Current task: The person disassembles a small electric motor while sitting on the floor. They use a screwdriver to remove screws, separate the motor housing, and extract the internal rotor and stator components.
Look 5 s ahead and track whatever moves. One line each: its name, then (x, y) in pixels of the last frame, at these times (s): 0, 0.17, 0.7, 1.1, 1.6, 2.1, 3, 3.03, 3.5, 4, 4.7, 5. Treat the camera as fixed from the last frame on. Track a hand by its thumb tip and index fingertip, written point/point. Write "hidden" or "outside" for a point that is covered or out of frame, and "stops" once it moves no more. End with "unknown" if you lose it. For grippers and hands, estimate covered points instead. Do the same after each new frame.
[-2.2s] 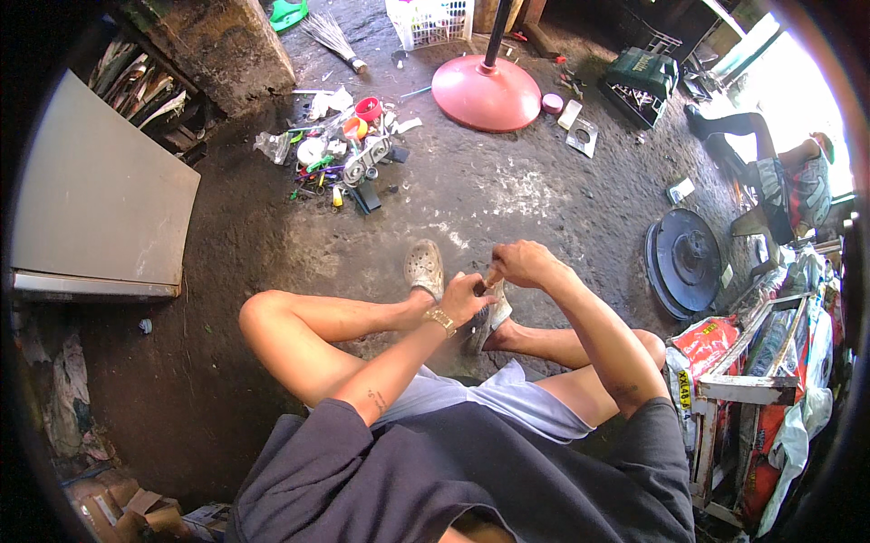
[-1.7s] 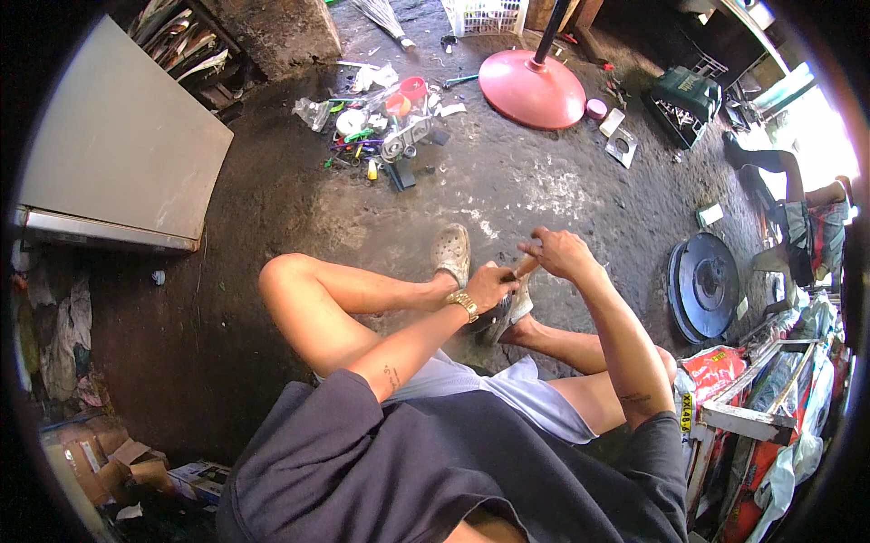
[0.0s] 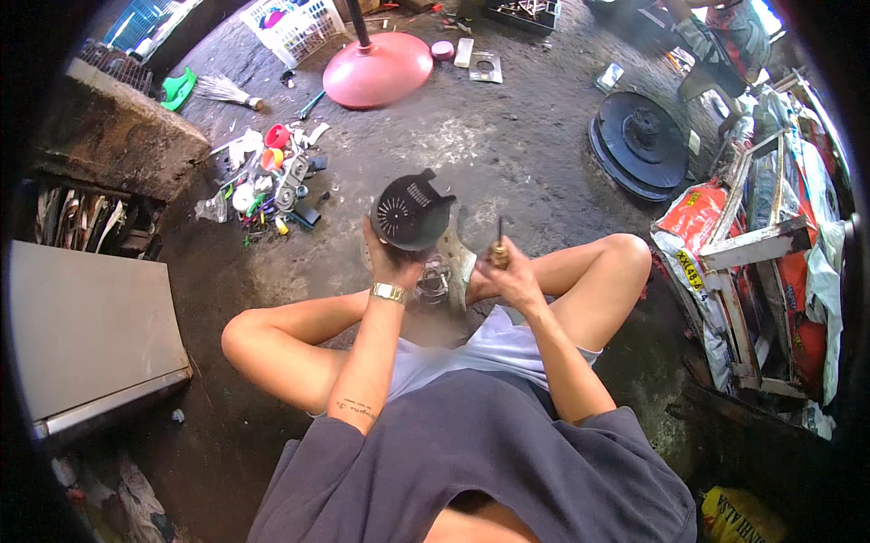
wooden-handled screwdriver: (499, 248) (535, 224) (611, 171) (486, 265) (524, 245) (507, 238) (486, 230) (482, 227) (414, 167) (462, 193) (435, 180) (399, 203)
metal electric motor: (432, 281) (432, 281) (432, 281) (432, 281) (432, 281) (461, 227) (445, 216) (440, 215) (341, 190) (370, 186) (380, 190) (380, 190)
black vented plastic motor cover: (412, 212) (425, 221) (532, 146) (584, 115) (624, 92) stops
left hand: (364, 219)/(404, 204) (374, 210)/(415, 201) (391, 255)/(397, 262) (394, 256)/(394, 258) (429, 278)/(422, 267) (476, 297)/(438, 281) (433, 256)/(403, 226) (425, 254)/(397, 222) (325, 221)/(329, 182) (378, 207)/(352, 208) (344, 207)/(341, 212) (374, 200)/(387, 204)
right hand: (475, 259)/(484, 255) (478, 238)/(478, 245) (601, 159)/(601, 167) (483, 241)/(480, 245) (513, 233)/(514, 227) (491, 211)/(500, 217) (464, 220)/(455, 219) (459, 218)/(450, 217) (389, 182)/(391, 183) (455, 193)/(454, 191) (431, 182)/(438, 178) (399, 206)/(401, 201)

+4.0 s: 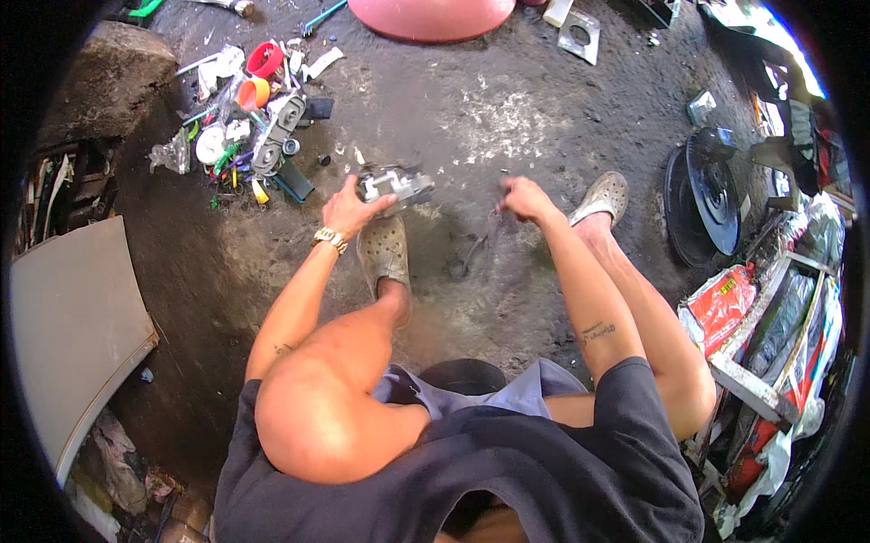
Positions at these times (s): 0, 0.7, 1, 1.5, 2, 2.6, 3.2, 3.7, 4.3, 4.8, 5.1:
wooden-handled screwdriver: (504, 198) (474, 167) (426, 206) (507, 170) (475, 240) (494, 238) (453, 148) (511, 257) (448, 208) (482, 208) (469, 200)
small black scrap piece: (458, 270) (458, 270) (458, 270) (458, 270) (461, 234) hidden hidden hidden hidden hidden hidden
left hand: (396, 200)/(358, 183) (349, 193)/(343, 193) (396, 204)/(410, 206) (420, 253)/(413, 247) (451, 257)/(458, 244) (449, 238)/(450, 231) (260, 150)/(237, 133) (384, 221)/(357, 179) (405, 200)/(375, 161) (363, 198)/(386, 211) (374, 207)/(385, 195)
right hand: (497, 198)/(494, 189) (468, 170)/(477, 164) (427, 212)/(430, 202) (500, 178)/(508, 173) (474, 243)/(478, 237) (483, 218)/(485, 218) (427, 156)/(432, 151) (501, 262)/(510, 251) (445, 219)/(455, 208) (472, 220)/(480, 212) (460, 212)/(467, 205)

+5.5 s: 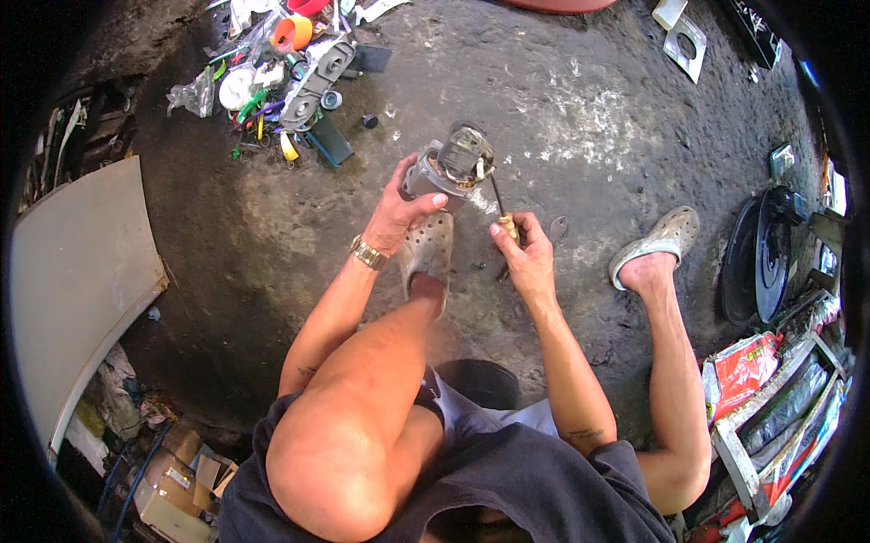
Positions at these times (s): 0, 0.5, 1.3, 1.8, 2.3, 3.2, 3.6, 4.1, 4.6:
wooden-handled screwdriver: (506, 220) (515, 209) (511, 224) (507, 224) (508, 232) (511, 226) (587, 230) (548, 212) (544, 207)
metal electric motor: (449, 168) (435, 170) (435, 167) (436, 165) (442, 166) (474, 209) (480, 215) (463, 172) (430, 145)
left hand: (441, 198)/(426, 160) (444, 199)/(405, 158) (432, 211)/(394, 160) (428, 188)/(388, 164) (427, 154)/(399, 164) (453, 240)/(466, 215) (459, 244)/(472, 197) (453, 204)/(455, 157) (428, 187)/(410, 120)
right hand: (495, 228)/(504, 222) (506, 220)/(512, 213) (508, 237)/(516, 229) (507, 235)/(514, 227) (504, 244)/(514, 235) (494, 228)/(506, 208) (566, 226)/(578, 225) (538, 222)/(552, 203) (538, 219)/(554, 191)

